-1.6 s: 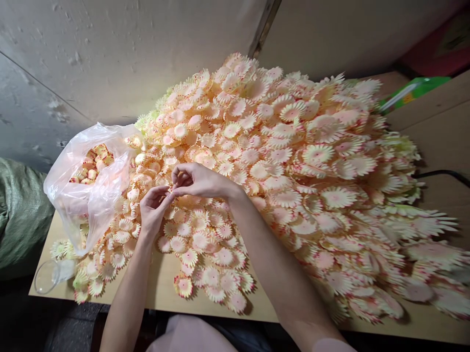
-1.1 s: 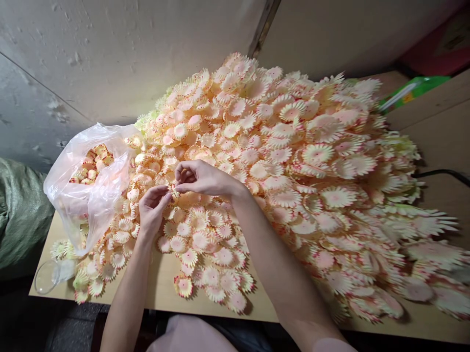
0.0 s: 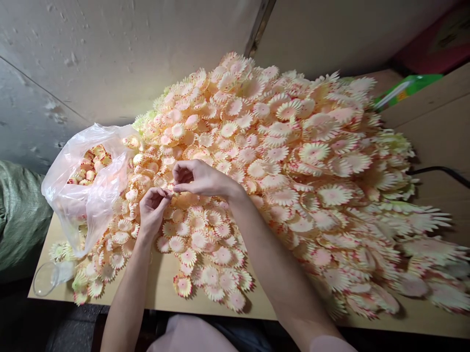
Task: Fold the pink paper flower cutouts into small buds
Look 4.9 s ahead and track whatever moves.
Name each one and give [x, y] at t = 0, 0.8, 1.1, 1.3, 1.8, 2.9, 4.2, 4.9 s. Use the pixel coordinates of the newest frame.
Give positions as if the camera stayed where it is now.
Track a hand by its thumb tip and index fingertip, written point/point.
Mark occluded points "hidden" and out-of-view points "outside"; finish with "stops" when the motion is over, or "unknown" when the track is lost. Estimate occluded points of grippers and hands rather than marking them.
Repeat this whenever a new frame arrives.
small pink paper flower cutouts: [170, 191] [172, 192] [172, 192] [172, 192] [173, 192] [168, 191] [171, 195] [161, 199]
right hand: [174, 191]/[177, 183] [175, 194]/[176, 187] [174, 194]/[176, 185] [174, 195]/[175, 187] [174, 196]/[175, 187] [178, 191]/[171, 194] [178, 176]/[174, 174] [212, 164]/[198, 164]

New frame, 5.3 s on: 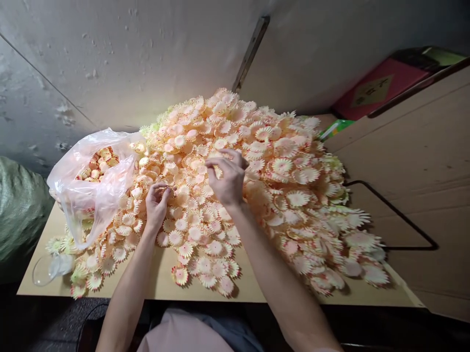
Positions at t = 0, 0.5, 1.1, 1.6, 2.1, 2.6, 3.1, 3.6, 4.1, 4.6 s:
right hand: [206, 165]/[203, 166] [174, 192]/[173, 191] [178, 194]/[175, 194] [180, 192]/[177, 191] [179, 189]/[181, 187] [179, 193]/[180, 187] [179, 195]/[180, 187] [179, 195]/[179, 188] [179, 193]/[181, 188] [180, 193]/[185, 189]

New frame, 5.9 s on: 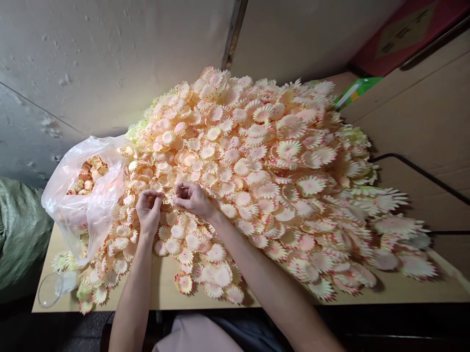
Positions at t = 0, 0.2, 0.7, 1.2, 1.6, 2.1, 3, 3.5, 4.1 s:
small pink paper flower cutouts: [159, 197] [162, 198] [162, 189] [166, 195] stops
left hand: [162, 195]/[158, 196] [163, 196]/[158, 197] [162, 193]/[156, 188] [160, 196]/[164, 194] [166, 197]/[167, 193] stops
right hand: [172, 202]/[177, 196] [174, 202]/[181, 198] [182, 182]/[183, 181] [169, 198]/[167, 197] stops

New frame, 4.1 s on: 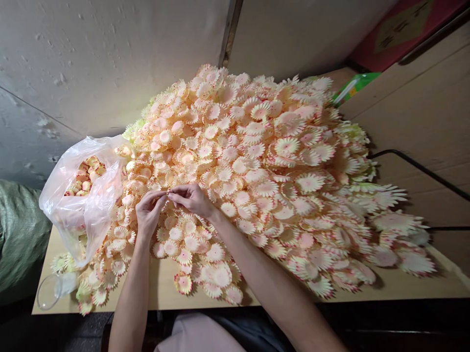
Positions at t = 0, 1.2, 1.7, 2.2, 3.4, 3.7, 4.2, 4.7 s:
left hand: [166, 198]/[166, 195] [158, 195]/[156, 193] [164, 198]/[164, 197] [164, 198]/[164, 197] [164, 197]/[165, 197] [162, 197]/[163, 195] [159, 195]/[157, 190] [158, 194]/[154, 192]

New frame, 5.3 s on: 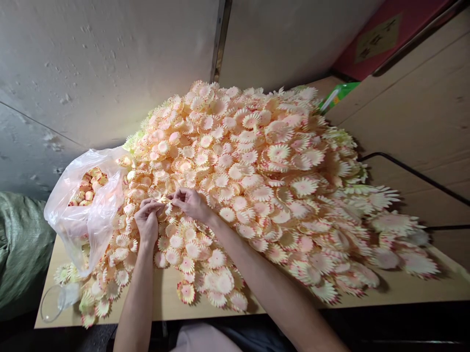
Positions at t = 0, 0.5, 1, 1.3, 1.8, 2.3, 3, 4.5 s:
left hand: [158, 205]/[161, 207] [160, 204]/[164, 197] [167, 208]/[165, 201] [166, 208]/[165, 200] [169, 210]/[169, 201] [165, 204]/[163, 200] [166, 207]/[164, 200] [160, 202]/[151, 195]
right hand: [171, 202]/[175, 203] [168, 203]/[171, 204] [166, 207]/[169, 203] [165, 204]/[167, 203] [171, 202]/[174, 207] [172, 204]/[178, 208] [168, 203]/[174, 208] [168, 208]/[177, 213]

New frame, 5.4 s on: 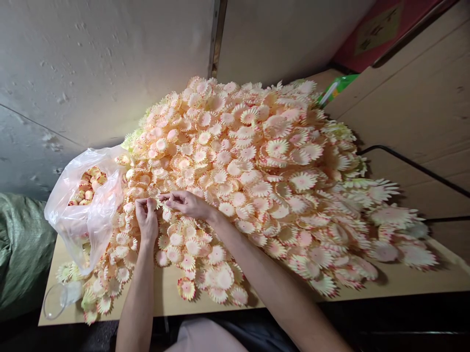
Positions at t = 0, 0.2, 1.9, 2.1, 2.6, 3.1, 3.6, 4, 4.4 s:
red-edged paper flower cutout stack: [187, 288] [187, 288] [167, 235] [167, 200] [166, 199] [165, 201] [165, 200] [162, 203] [165, 200]
right hand: [166, 205]/[170, 210] [167, 203]/[176, 208] [170, 233]/[170, 231] [169, 201]/[171, 197] [168, 204]/[168, 200] [168, 202]/[165, 203] [172, 196]/[171, 201] [181, 187]/[180, 191] [171, 204]/[171, 196]

